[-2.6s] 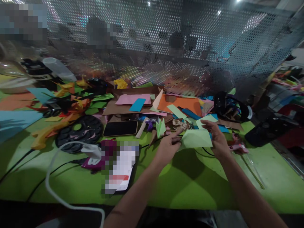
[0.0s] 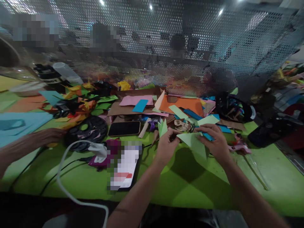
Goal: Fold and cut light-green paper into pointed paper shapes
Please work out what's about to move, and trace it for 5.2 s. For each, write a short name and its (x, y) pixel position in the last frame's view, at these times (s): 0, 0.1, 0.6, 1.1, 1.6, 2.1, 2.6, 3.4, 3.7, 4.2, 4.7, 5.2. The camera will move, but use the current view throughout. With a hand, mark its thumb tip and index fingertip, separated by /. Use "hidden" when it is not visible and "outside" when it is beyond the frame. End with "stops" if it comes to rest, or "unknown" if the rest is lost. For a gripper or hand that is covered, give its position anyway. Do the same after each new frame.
light-green folded paper sheet: (195, 142) (195, 145) (195, 151) (193, 150) (194, 154) (193, 153) (193, 153) (193, 151) (189, 146) (187, 145) (188, 141) (188, 138)
left hand: (180, 137)/(182, 136) (180, 138)/(182, 136) (185, 140)/(184, 134) (183, 136)/(183, 136) (183, 137)/(182, 137) (183, 138)/(184, 138) (185, 138)/(185, 138) (184, 135)/(183, 137) (180, 133)/(181, 134) (180, 133)/(180, 133) (176, 130)/(176, 131) (176, 130)/(175, 131)
right hand: (197, 135)/(196, 131) (193, 137)/(192, 131) (188, 137)/(191, 138) (187, 138)/(187, 135) (185, 141)/(183, 140) (187, 138)/(187, 140) (188, 137)/(188, 140) (188, 138)/(189, 138) (191, 138)/(194, 138) (189, 138)/(190, 137) (192, 136)/(194, 138) (192, 137)/(192, 136)

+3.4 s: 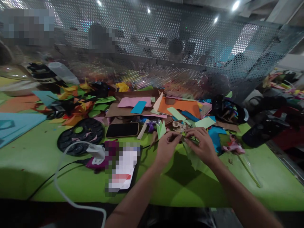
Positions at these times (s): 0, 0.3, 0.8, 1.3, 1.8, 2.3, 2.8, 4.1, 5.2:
light-green folded paper sheet: (191, 151) (188, 146) (185, 145) (186, 142) (186, 138) (187, 138) (190, 141) (190, 149) (183, 125)
left hand: (182, 136)/(182, 137) (179, 134)/(179, 134) (178, 133)/(179, 134) (175, 131)/(175, 132) (175, 131)/(174, 131) (178, 133)/(178, 130) (182, 141)/(184, 142) (183, 142)/(182, 145) (174, 130)/(175, 135)
right hand: (186, 139)/(187, 139) (189, 139)/(192, 138) (187, 139)/(188, 138) (190, 137)/(192, 139) (190, 137)/(190, 137) (193, 138)/(193, 139) (194, 139)/(194, 140) (191, 142)/(193, 142) (196, 136)/(196, 136)

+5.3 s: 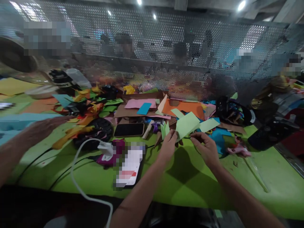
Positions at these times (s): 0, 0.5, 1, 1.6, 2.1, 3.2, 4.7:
light-green folded paper sheet: (187, 125) (195, 128) (190, 125) (199, 124) (200, 125) (191, 131) (195, 133)
left hand: (178, 131)/(180, 135) (185, 136)/(186, 141) (184, 134)/(184, 139) (187, 138)/(186, 144) (187, 139)/(185, 146) (182, 133)/(180, 138) (187, 138)/(189, 136)
right hand: (193, 138)/(193, 138) (192, 138)/(192, 139) (191, 137)/(190, 137) (195, 134)/(197, 139) (197, 135)/(199, 139) (188, 142)/(189, 144) (191, 143)/(192, 144)

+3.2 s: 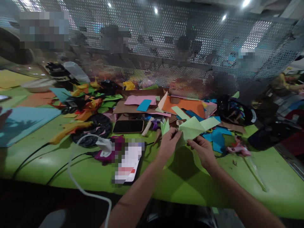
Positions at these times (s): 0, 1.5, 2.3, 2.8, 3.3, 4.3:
light-green folded paper sheet: (191, 129) (195, 131) (196, 131) (195, 133) (187, 126) (203, 126)
left hand: (182, 131)/(180, 136) (187, 136)/(189, 134) (187, 136)/(189, 136) (188, 136)/(189, 135) (182, 132)/(182, 133) (184, 134)/(184, 133)
right hand: (188, 140)/(188, 142) (191, 141)/(192, 142) (190, 142)/(191, 141) (189, 141)/(191, 142) (193, 137)/(188, 139) (197, 134)/(198, 135)

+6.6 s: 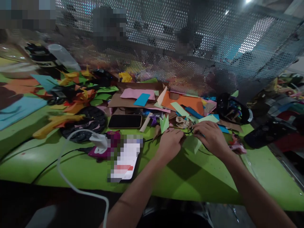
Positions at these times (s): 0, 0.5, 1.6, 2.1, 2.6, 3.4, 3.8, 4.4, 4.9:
light-green folded paper sheet: (192, 143) (192, 142) (196, 137) (191, 125) (178, 117) (179, 116) (183, 116) stops
left hand: (183, 137)/(183, 140) (183, 137)/(185, 139) (183, 131)/(186, 129) (178, 128)/(179, 130) (180, 127)/(178, 124) (185, 132)/(186, 126) (186, 133)/(188, 131) (187, 137)/(191, 131) (186, 136)/(190, 132)
right hand: (195, 134)/(193, 134) (191, 132)/(192, 134) (199, 131)/(201, 132) (206, 128)/(206, 119) (187, 137)/(186, 135) (187, 136)/(188, 136) stops

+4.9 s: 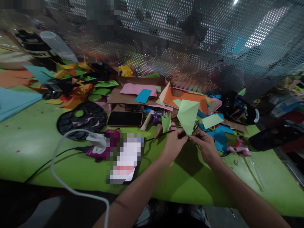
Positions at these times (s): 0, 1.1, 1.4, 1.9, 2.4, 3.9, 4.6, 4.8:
light-green folded paper sheet: (188, 115) (189, 116) (190, 116) (188, 115) (191, 116) (203, 136) (200, 139) (198, 132)
left hand: (189, 137)/(194, 133) (188, 133)/(189, 136) (188, 133)/(188, 139) (189, 132)/(187, 138) (189, 133)/(187, 139) (188, 136)/(190, 136) (188, 134)/(191, 135) (186, 132)/(188, 131)
right hand: (190, 137)/(192, 138) (189, 139)/(191, 139) (189, 139)/(191, 140) (191, 137)/(193, 138) (187, 139)/(190, 143) (205, 131)/(201, 132) (201, 133)/(197, 134) (203, 132)/(204, 125)

